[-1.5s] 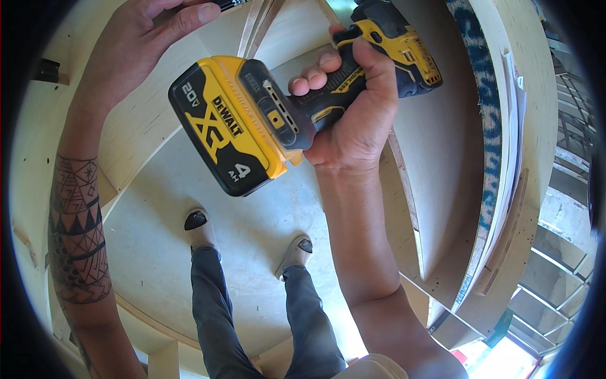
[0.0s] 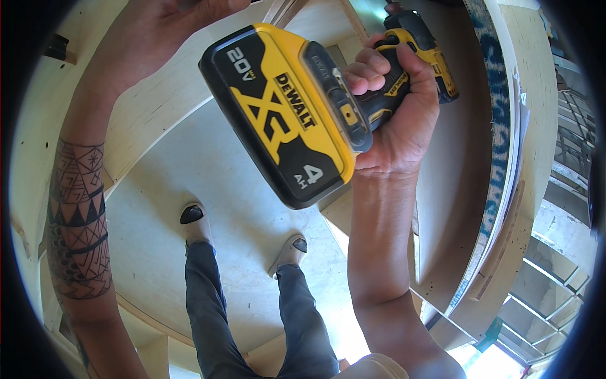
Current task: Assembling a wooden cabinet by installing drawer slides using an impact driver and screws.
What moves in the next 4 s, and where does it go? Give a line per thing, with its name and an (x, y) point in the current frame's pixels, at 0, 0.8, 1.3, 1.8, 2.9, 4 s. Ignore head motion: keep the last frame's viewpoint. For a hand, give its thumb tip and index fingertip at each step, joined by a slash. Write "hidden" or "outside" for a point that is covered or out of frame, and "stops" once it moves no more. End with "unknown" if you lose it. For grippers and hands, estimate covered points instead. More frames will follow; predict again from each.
yellow and black DeWalt impact driver: (341, 99) (435, 165) (431, 172) (442, 164) (434, 195) (434, 195)
black metal drawer slide: hidden outside outside outside (243, 51) (251, 47)
left hand: (252, 4)/(227, 10) (239, 2)/outside (240, 24)/(234, 6) (202, 38)/(200, 23) (101, 201)/(107, 184) (103, 196)/(113, 194)
right hand: (407, 51)/(387, 45) (470, 145)/(447, 122) (457, 149)/(442, 140) (440, 157)/(428, 150) (383, 36)/(397, 33) (360, 42)/(358, 52)

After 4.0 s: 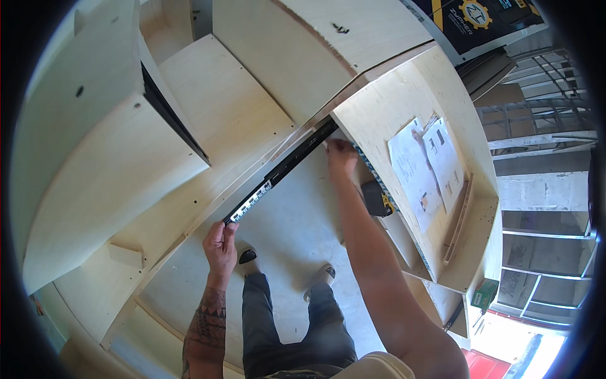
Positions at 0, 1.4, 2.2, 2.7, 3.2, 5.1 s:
black metal drawer slide: (289, 165) (478, 249) (476, 264) (475, 265) (469, 287) (417, 287)
left hand: (233, 224)/(234, 224) (428, 275)/(429, 273) (450, 275)/(439, 280) (437, 284)/(428, 282) (428, 314)/(428, 306) (313, 277)/(304, 272)
right hand: (331, 140)/(332, 143) (482, 249)/(480, 251) (474, 302)/(475, 301) (473, 314)/(473, 316) (457, 282)/(449, 283) (409, 266)/(405, 264)

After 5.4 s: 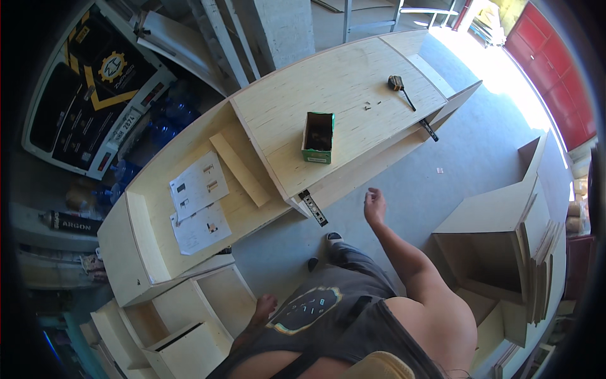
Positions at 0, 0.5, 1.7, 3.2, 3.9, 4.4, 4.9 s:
left hand: (276, 298)/(277, 300) (300, 256)/(299, 258) (269, 283)/(269, 285) (272, 281)/(274, 280) (264, 273)/(265, 275) (305, 303)/(306, 302) (325, 315)/(328, 315)
right hand: (368, 194)/(371, 190) (381, 114)/(375, 101) (382, 101)/(382, 97) (348, 138)/(350, 145) (376, 109)/(382, 109) (365, 98)/(368, 93) (347, 102)/(351, 100)

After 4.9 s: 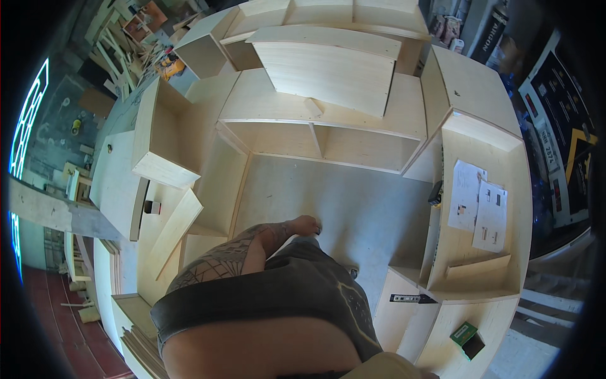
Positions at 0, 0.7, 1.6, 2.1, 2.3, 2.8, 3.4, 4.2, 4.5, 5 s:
yellow and black DeWalt impact driver: (436, 194) (436, 194) (436, 194) (436, 194) (436, 194) (434, 197) (370, 251) outside outside (377, 368)
left hand: (318, 231)/(314, 231) (239, 235)/(236, 237) (379, 209)/(376, 210) (425, 195)/(414, 196) (434, 195)/(419, 198) (438, 195)/(429, 199) (378, 216)/(369, 220) (326, 352)/(344, 371) (350, 352)/(362, 354) (361, 340)/(371, 335)
right hand: (445, 370)/(443, 372) (316, 271)/(320, 270) (352, 297)/(351, 298) (341, 331)/(338, 329) (313, 314)/(309, 312) (286, 273)/(282, 273) (325, 296)/(321, 294) (331, 376)/(333, 370) (355, 376)/(351, 359) outside

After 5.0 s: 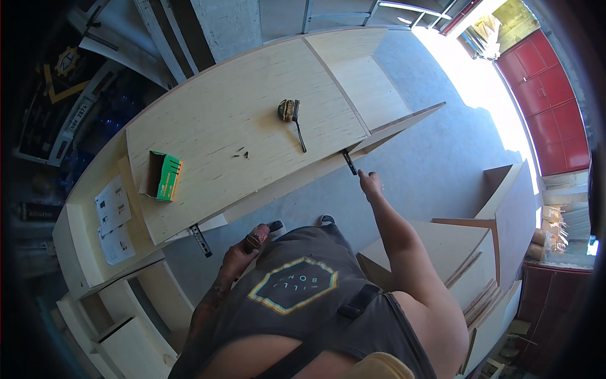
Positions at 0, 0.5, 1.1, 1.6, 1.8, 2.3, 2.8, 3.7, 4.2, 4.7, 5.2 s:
yellow and black DeWalt impact driver: (256, 240) (280, 275) (304, 290) (307, 301) (311, 300) (306, 291) (303, 291) (304, 288) (303, 288) (302, 287) hidden
black metal drawer slide: (349, 162) (347, 161) (350, 163) (345, 164) (347, 164) (347, 166) (347, 168) (354, 167) (354, 166) (355, 165) (316, 177)
left hand: (260, 253)/(254, 242) (293, 293)/(290, 286) (313, 289)/(307, 289) (316, 296)/(315, 298) (320, 295)/(320, 298) (317, 288)/(318, 292) (314, 289)/(314, 293) (314, 287)/(314, 289) (314, 287)/(313, 289) (313, 286)/(313, 289) (307, 286)/(305, 287)
right hand: (359, 170)/(372, 175) (340, 162)/(339, 169) (352, 164)/(352, 169) (358, 166)/(358, 150) (359, 164)/(356, 145) (363, 163)/(358, 148) (362, 163)/(361, 159) (368, 162)/(361, 146) (368, 162)/(359, 144) (366, 162)/(360, 146) (337, 203)/(330, 191)

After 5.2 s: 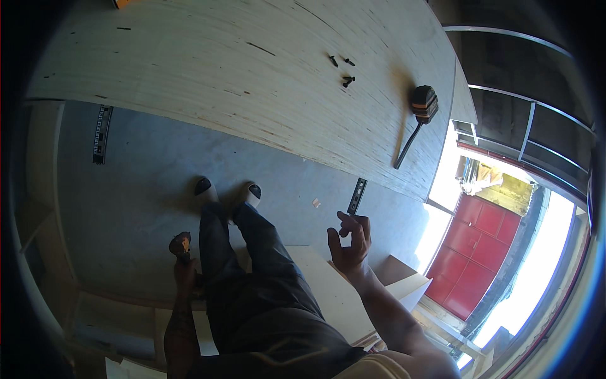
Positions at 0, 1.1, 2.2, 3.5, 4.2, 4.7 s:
yellow and black DeWalt impact driver: hidden (229, 232) (281, 217) (305, 202) (327, 184) (329, 187)
black metal drawer slide: (356, 199) (356, 199) (356, 199) (363, 179) (356, 187) (356, 187)
small black screw: hidden (323, 206) (325, 195) (351, 180) hidden hidden
left hand: (194, 260)/(189, 258) (243, 235)/(239, 225) (295, 217)/(297, 214) (324, 199)/(319, 203) (348, 173)/(342, 178) (349, 176)/(342, 182)
right hand: (332, 230)/(341, 214) (325, 213)/(328, 206) (336, 196)/(329, 191) (363, 190)/(382, 176) (462, 166)/(469, 147) (452, 166)/(472, 150)

